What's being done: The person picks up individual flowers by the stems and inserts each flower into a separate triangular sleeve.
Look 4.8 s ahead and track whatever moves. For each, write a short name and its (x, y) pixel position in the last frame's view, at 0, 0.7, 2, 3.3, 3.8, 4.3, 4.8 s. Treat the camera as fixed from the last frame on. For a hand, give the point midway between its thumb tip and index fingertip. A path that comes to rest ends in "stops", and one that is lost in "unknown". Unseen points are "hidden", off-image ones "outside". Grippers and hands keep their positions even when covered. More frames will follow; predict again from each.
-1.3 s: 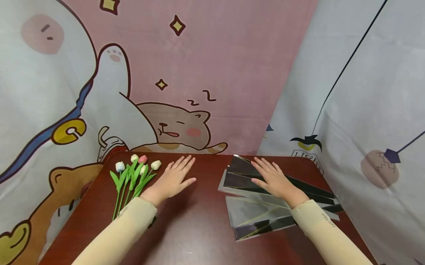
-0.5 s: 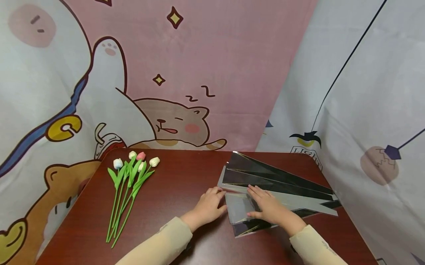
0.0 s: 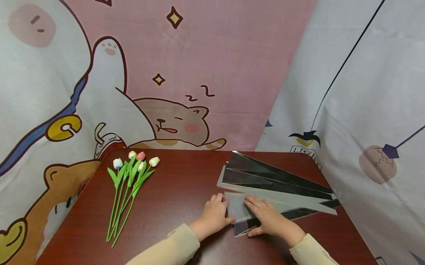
left hand: (234, 211) (231, 211) (230, 207) (229, 200) stops
right hand: (248, 218) (246, 215) (243, 210) (241, 209) (235, 201) (232, 199) (231, 198)

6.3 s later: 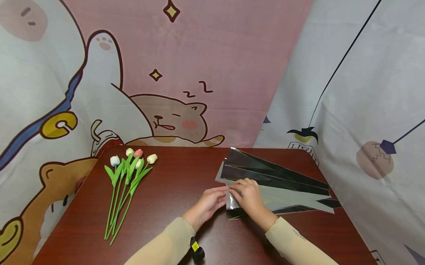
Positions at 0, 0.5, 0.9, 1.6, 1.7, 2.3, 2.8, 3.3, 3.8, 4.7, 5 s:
left hand: (230, 191) (230, 184) (229, 183) (225, 187) (226, 186) (222, 187) (223, 187) (223, 182) stops
right hand: (231, 190) (232, 183) (233, 182) (233, 179) (233, 180) (233, 180) (231, 182) (229, 184) stops

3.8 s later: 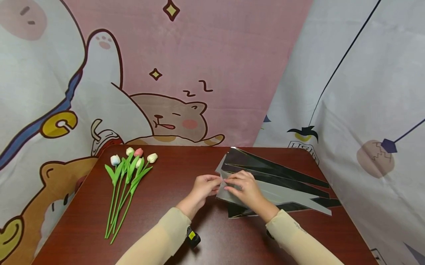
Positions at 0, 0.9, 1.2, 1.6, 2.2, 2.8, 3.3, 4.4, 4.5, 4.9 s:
left hand: (224, 180) (224, 181) (221, 181) (219, 183) (220, 182) (218, 180) (212, 179) (112, 194) (112, 195) (113, 198)
right hand: (226, 186) (228, 185) (228, 184) (230, 182) (228, 183) (228, 181) (230, 183) (237, 182) stops

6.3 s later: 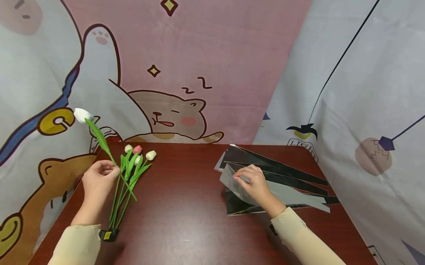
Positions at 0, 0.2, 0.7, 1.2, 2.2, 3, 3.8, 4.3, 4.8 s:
white and blue tulip: (109, 154) (122, 153) (139, 152) (150, 154) (165, 158) (175, 162) (187, 167) (198, 172) (205, 175)
left hand: (116, 168) (127, 165) (151, 165) (166, 162) (181, 162) (188, 165) (198, 170) (205, 174) (209, 177)
right hand: (236, 179) (236, 179) (235, 179) (233, 179) (229, 179) (229, 179) (226, 178) (223, 178) (220, 179)

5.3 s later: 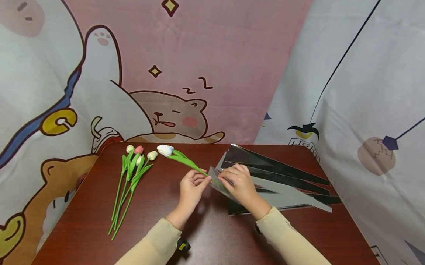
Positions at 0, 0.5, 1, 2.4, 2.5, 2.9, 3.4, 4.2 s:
white and blue tulip: (207, 175) (206, 174) (206, 173) (209, 175) (208, 175) (209, 175) (213, 179) (216, 183)
left hand: (211, 176) (208, 172) (207, 171) (207, 173) (205, 172) (200, 170) (200, 172) (196, 172)

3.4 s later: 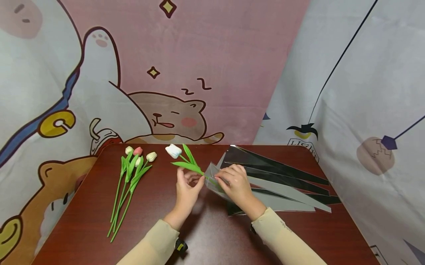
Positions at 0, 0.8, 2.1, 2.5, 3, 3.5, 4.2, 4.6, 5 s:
white and blue tulip: (212, 180) (215, 184) (220, 187) (222, 188) (223, 188) stops
left hand: (199, 173) (195, 173) (196, 173) (200, 175) (199, 175) (202, 175) (198, 171) (191, 171) (190, 171)

